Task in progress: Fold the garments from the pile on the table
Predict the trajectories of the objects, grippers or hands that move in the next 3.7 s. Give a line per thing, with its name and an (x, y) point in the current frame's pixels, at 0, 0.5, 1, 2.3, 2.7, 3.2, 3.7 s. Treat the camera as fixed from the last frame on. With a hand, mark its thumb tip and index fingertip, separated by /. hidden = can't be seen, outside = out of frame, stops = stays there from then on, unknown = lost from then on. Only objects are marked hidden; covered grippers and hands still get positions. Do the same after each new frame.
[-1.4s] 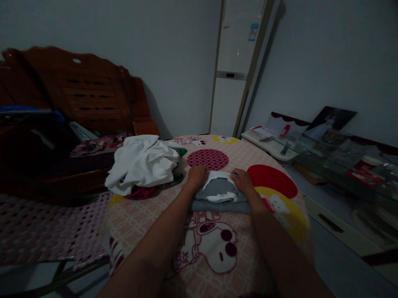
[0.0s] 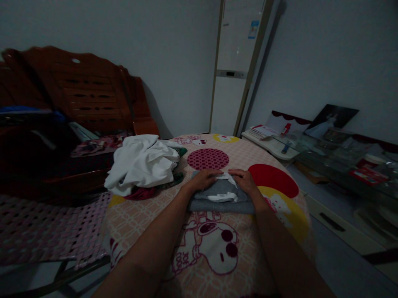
left hand: (214, 180)/(223, 176) (216, 182)/(221, 181) (215, 182)/(221, 181) (229, 202)/(233, 200) (229, 203)/(237, 206) (230, 185)/(228, 187) (219, 173)/(218, 175)
right hand: (233, 178)/(226, 176) (236, 180)/(233, 182) (241, 176)/(238, 172) (249, 184)/(244, 174) (250, 175)/(248, 172) (240, 177)/(238, 170) (235, 176)/(233, 172)

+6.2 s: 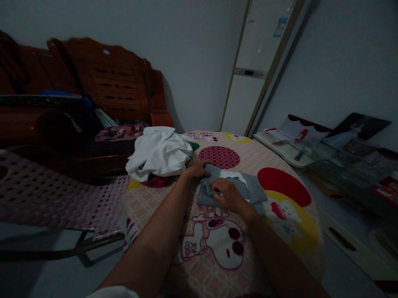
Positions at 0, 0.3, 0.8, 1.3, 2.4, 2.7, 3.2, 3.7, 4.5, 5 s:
gray garment with white trim: (232, 187) (232, 187) (230, 188) (230, 188) (229, 188) (230, 189) (230, 188) (250, 175) (279, 172) (286, 172)
left hand: (208, 175)/(213, 164) (209, 174)/(213, 168) (216, 169)/(213, 169) unknown
right hand: (216, 192)/(211, 193) (218, 191)/(210, 192) (226, 176)/(223, 173) (221, 173)/(221, 175) (229, 172)/(226, 173) (238, 166)/(237, 167) (229, 175)/(239, 176) (257, 162)/(261, 164) (295, 169)/(298, 171) (266, 171)/(268, 166)

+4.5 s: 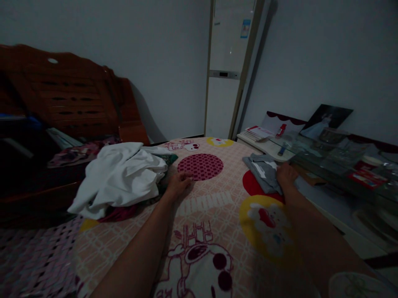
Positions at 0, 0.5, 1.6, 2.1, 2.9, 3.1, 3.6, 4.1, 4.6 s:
white shirt with black lettering: (129, 173) (129, 173) (129, 173) (129, 173) (129, 173) (129, 173) (129, 175) (174, 190) (199, 187)
left hand: (192, 179)/(192, 177) (191, 180)/(193, 178) (193, 182)/(195, 182) (193, 182)/(195, 182) (185, 164)/(188, 163) (168, 159)/(170, 156) (140, 160)/(143, 158) (216, 179)/(220, 176) (198, 174)/(200, 168)
right hand: (279, 167)/(282, 169) (251, 175)/(253, 168) (256, 178)/(257, 172) (255, 178)/(257, 172) (255, 177)/(254, 173) (254, 175)/(251, 173) (235, 181)/(231, 180) (221, 177)/(214, 185) (229, 176)/(228, 173)

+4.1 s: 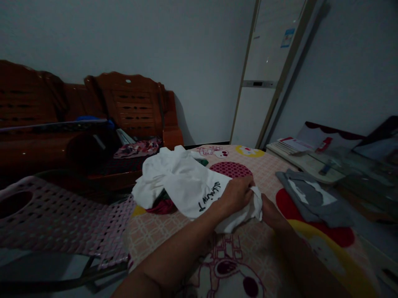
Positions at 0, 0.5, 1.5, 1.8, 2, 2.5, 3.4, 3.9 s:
white shirt with black lettering: (208, 194) (231, 195) (238, 187) (240, 187) (240, 189) (238, 183) (232, 179) (232, 184)
left hand: (250, 190)/(254, 188) (231, 182)/(233, 177) (240, 214)/(243, 209) (236, 202)/(236, 201) (245, 186)/(244, 188) (225, 175)/(223, 166) (223, 159)/(220, 166) (226, 178)/(221, 164)
right hand: (254, 189)/(245, 196) (262, 189)/(261, 186) (281, 185)/(280, 181) (282, 184)/(281, 181) (283, 182)/(280, 179) (267, 187)/(268, 174) (257, 193)/(261, 178) (260, 190)/(261, 180)

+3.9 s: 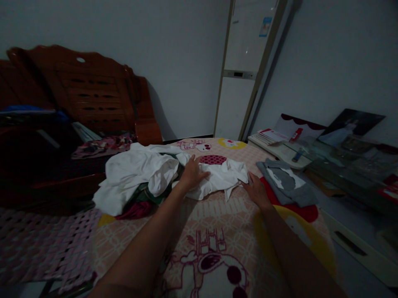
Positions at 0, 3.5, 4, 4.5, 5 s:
white shirt with black lettering: (215, 178) (215, 182) (215, 188) (215, 172) (212, 167)
right hand: (242, 181)/(243, 171) (244, 185)/(244, 174) (272, 178)/(269, 172) (263, 169)/(269, 158) (250, 178)/(248, 175)

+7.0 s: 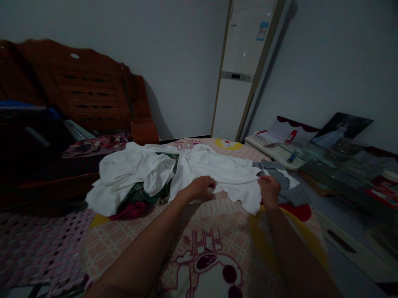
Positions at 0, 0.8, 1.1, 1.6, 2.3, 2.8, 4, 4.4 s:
white shirt with black lettering: (216, 173) (216, 173) (219, 172) (222, 183) (226, 198) (221, 195) (226, 195) (223, 197)
left hand: (212, 196)/(213, 189) (200, 188)/(210, 185) (205, 190)/(208, 190) (225, 225)/(220, 217) (206, 186)/(209, 186) (187, 163)/(183, 153) (222, 194)/(223, 183) (222, 194)/(223, 183)
right hand: (258, 179)/(258, 178) (251, 184)/(253, 174) (260, 179)/(261, 171) (275, 180)/(274, 177) (249, 181)/(246, 181) (242, 185)/(239, 185) (246, 163)/(244, 164) (235, 191)/(231, 189)

